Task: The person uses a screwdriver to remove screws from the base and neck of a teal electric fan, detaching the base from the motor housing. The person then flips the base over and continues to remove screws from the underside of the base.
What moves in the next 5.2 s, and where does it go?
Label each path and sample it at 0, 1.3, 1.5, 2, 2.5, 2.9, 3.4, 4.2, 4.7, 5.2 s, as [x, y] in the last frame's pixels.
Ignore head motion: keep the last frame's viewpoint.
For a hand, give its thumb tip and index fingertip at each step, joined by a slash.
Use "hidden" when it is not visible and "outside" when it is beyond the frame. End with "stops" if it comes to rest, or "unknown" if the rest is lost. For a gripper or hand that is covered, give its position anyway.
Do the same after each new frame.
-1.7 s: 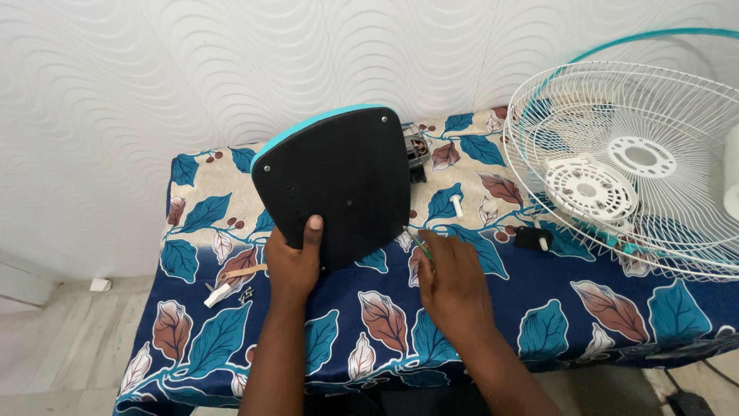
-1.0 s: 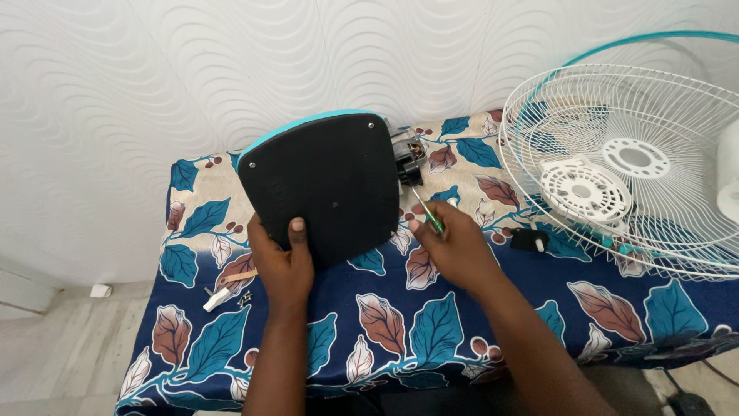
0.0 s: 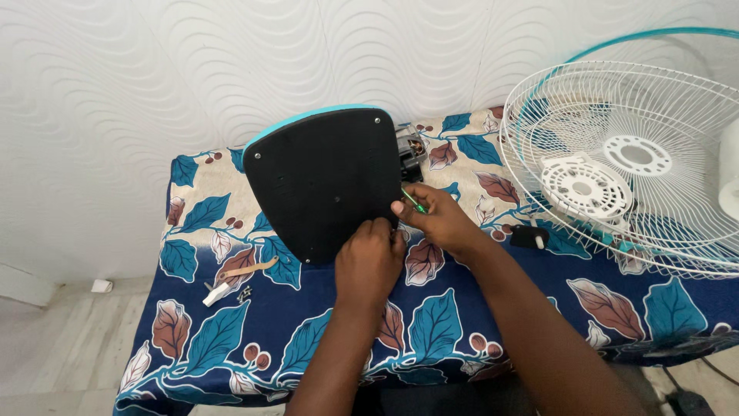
teal fan base with black underside: [324, 183] [322, 183] [322, 182] [322, 182] [320, 182] [321, 183] [320, 183] [339, 174] stops
green-handled screwdriver: [416, 203] [414, 204] [413, 204] [413, 204] [413, 204] [413, 204] [413, 206] [428, 204] [369, 274] [368, 277]
small silver screw: [307, 261] [307, 261] [307, 261] [307, 261] [307, 261] [307, 261] [307, 261] [307, 261] [338, 258] [338, 257]
left hand: [398, 232]/[387, 237] [396, 233]/[387, 236] [396, 228]/[385, 238] [397, 228]/[386, 240] [396, 230]/[386, 241] [333, 266]/[323, 271] [269, 269]/[257, 265] [328, 219]/[312, 202] [327, 218]/[318, 211] [332, 219]/[319, 217]
right hand: [392, 204]/[385, 199] [391, 205]/[392, 209] [391, 205]/[388, 204] [389, 204]/[385, 202] [392, 206]/[385, 201] [391, 206]/[384, 200] [391, 207]/[383, 194] [423, 216]/[422, 193] [359, 275]/[368, 273] [359, 277]/[370, 279]

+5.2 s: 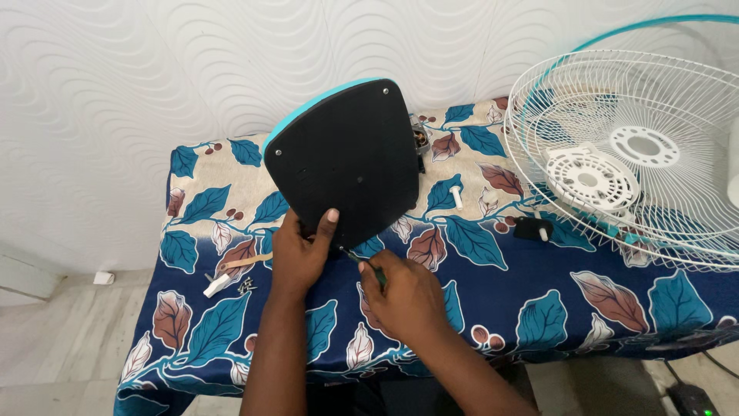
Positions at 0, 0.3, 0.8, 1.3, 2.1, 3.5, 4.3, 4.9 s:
green-handled screwdriver: [371, 268] [364, 271] [360, 268] [354, 265] [369, 273] [367, 276] [356, 263] [354, 258]
right hand: [361, 268]/[373, 271] [360, 276]/[364, 268] [353, 275]/[356, 257] [355, 274]/[353, 255] [361, 275]/[369, 272] [360, 276]/[363, 264] [359, 278]/[358, 264] [357, 284]/[351, 262]

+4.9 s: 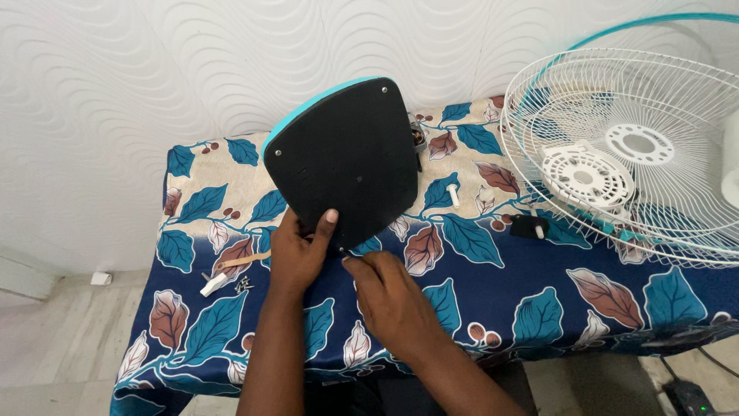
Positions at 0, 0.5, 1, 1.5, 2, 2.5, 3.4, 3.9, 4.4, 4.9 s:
green-handled screwdriver: [352, 255] [353, 255] [364, 267] [362, 266] [358, 266] [354, 257] [423, 161] [423, 180] stops
left hand: [336, 208]/[323, 209] [335, 210]/[323, 203] [335, 208]/[323, 204] [336, 209]/[323, 205] [335, 208]/[323, 206] [335, 208]/[323, 204] [334, 211]/[325, 203] [341, 228]/[298, 224] [343, 253]/[336, 249] [342, 250]/[336, 252]
right hand: [355, 281]/[349, 259] [359, 283]/[348, 255] [361, 276]/[360, 254] [357, 275]/[364, 253] [352, 278]/[356, 254] [363, 278]/[356, 253] [399, 189]/[425, 169] [397, 185]/[415, 156] stops

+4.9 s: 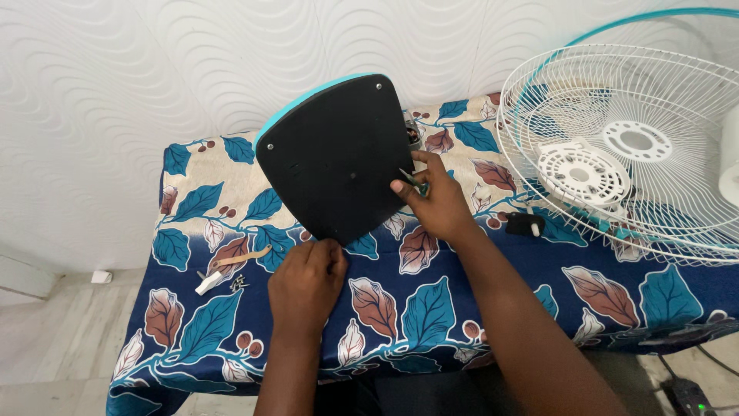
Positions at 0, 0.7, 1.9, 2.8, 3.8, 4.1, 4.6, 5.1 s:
teal fan base with black underside: [336, 158] [333, 157] [332, 157] [333, 156] [343, 170] [352, 168] [360, 170] [363, 171]
green-handled screwdriver: [416, 183] [415, 188] [415, 190] [416, 189] [434, 183] [435, 184] [436, 191] [451, 209]
left hand: [337, 250]/[331, 252] [333, 246]/[324, 248] [336, 250]/[321, 256] [291, 211]/[261, 199] [292, 166]/[255, 150] [310, 185]/[291, 176] [320, 186]/[296, 175] [325, 188]/[295, 176]
right hand: [392, 184]/[412, 154] [392, 185]/[412, 153] [391, 185]/[413, 155] [392, 186]/[413, 155] [398, 190]/[408, 174] [404, 187]/[411, 176] [422, 205]/[439, 180] [447, 220]/[457, 210]

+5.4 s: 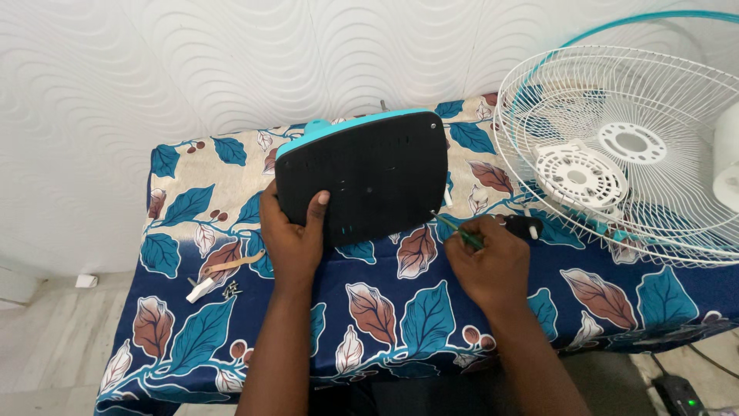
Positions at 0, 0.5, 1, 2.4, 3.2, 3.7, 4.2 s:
right hand: [453, 234]/[464, 229] [455, 233]/[465, 233] [451, 237]/[458, 228] [452, 232]/[465, 200] stops

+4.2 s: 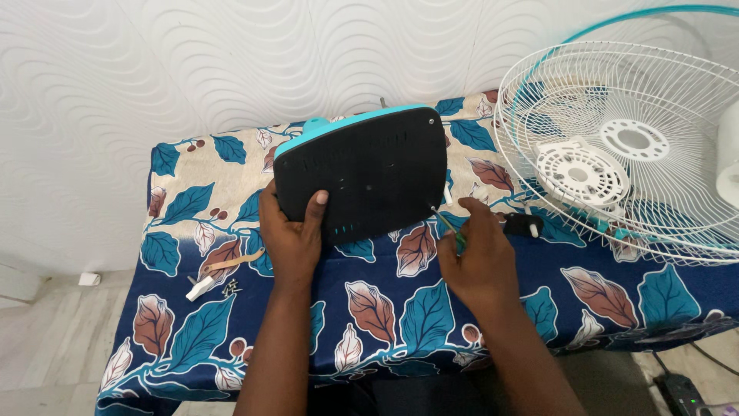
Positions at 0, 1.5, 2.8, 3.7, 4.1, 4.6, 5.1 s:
green-handled screwdriver: [455, 232] [441, 200] [465, 231] [457, 228] [460, 233] [459, 239] [465, 236]
right hand: [450, 235]/[464, 199] [432, 212]/[444, 214] [446, 231]/[448, 218] [447, 229]/[442, 221] [439, 228]/[445, 213] [444, 239]/[446, 226] [445, 222]/[459, 224]

